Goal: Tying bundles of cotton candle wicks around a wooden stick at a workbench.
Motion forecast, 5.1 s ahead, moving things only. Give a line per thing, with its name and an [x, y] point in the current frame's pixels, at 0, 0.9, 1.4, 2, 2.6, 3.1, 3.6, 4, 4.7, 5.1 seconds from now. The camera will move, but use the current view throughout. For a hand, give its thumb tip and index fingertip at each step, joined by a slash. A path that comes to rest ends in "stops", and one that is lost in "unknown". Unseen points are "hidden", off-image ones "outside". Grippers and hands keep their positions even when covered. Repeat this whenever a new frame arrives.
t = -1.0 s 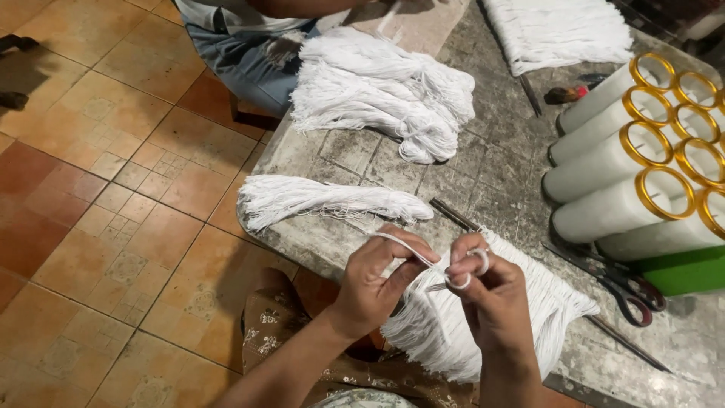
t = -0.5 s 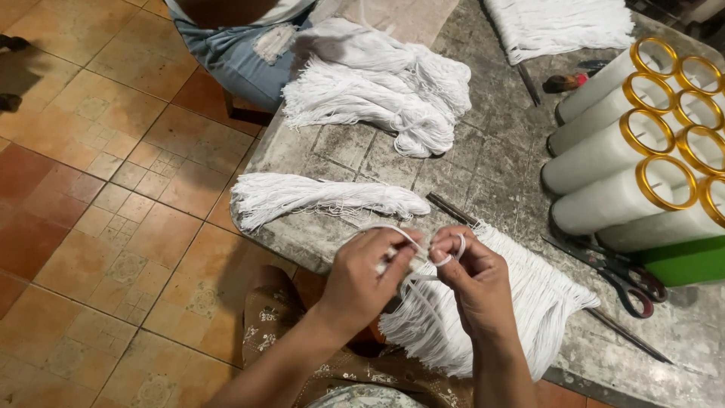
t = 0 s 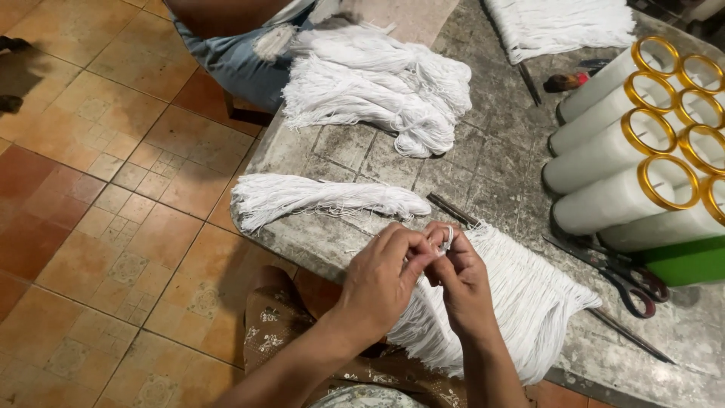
small bunch of white cotton wick strands: [439, 247] [432, 243] [442, 246] [438, 239] [447, 232] [452, 241] [463, 237] [416, 219] [467, 281] [523, 216]
left hand: [430, 256]/[426, 251] [408, 240]/[408, 242] [389, 230]/[391, 238] [404, 262]/[400, 257] [432, 249]/[427, 241] [422, 249]/[406, 222] [381, 229]/[383, 223] [391, 219]/[391, 216] [412, 209]/[430, 217] [375, 242]/[396, 227]
right hand: [430, 253]/[429, 248] [430, 243]/[430, 253] [428, 249]/[426, 252] [419, 254]/[420, 254] [498, 236]/[442, 195] [508, 238]/[458, 211] [449, 248]/[453, 227] [406, 225]/[409, 216] [461, 294]/[470, 297] [505, 210]/[512, 205]

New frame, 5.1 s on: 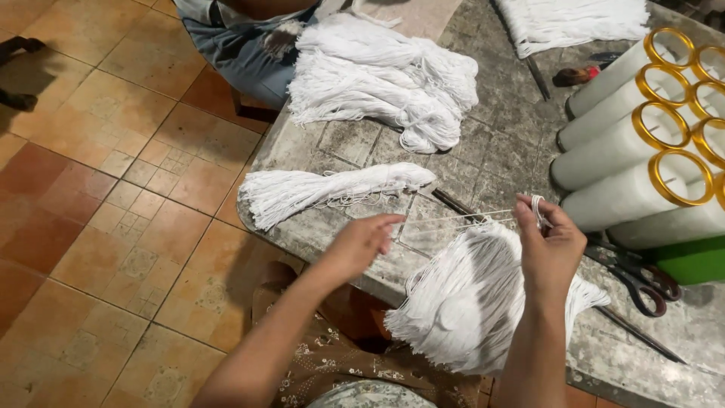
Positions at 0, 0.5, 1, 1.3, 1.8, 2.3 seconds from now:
small bunch of white cotton wick strands: [532, 210] [527, 217] [514, 217] [484, 236] [478, 227] [589, 245]
left hand: [383, 236]/[404, 221] [357, 234]/[360, 227] [342, 250]/[337, 245] [353, 248]/[347, 244] [420, 266]/[435, 244] [345, 211]/[349, 211]
right hand: [514, 204]/[522, 199] [515, 216]/[520, 212] [503, 216]/[513, 212] [498, 217]/[476, 217] [463, 225]/[469, 228] [565, 222]/[568, 232]

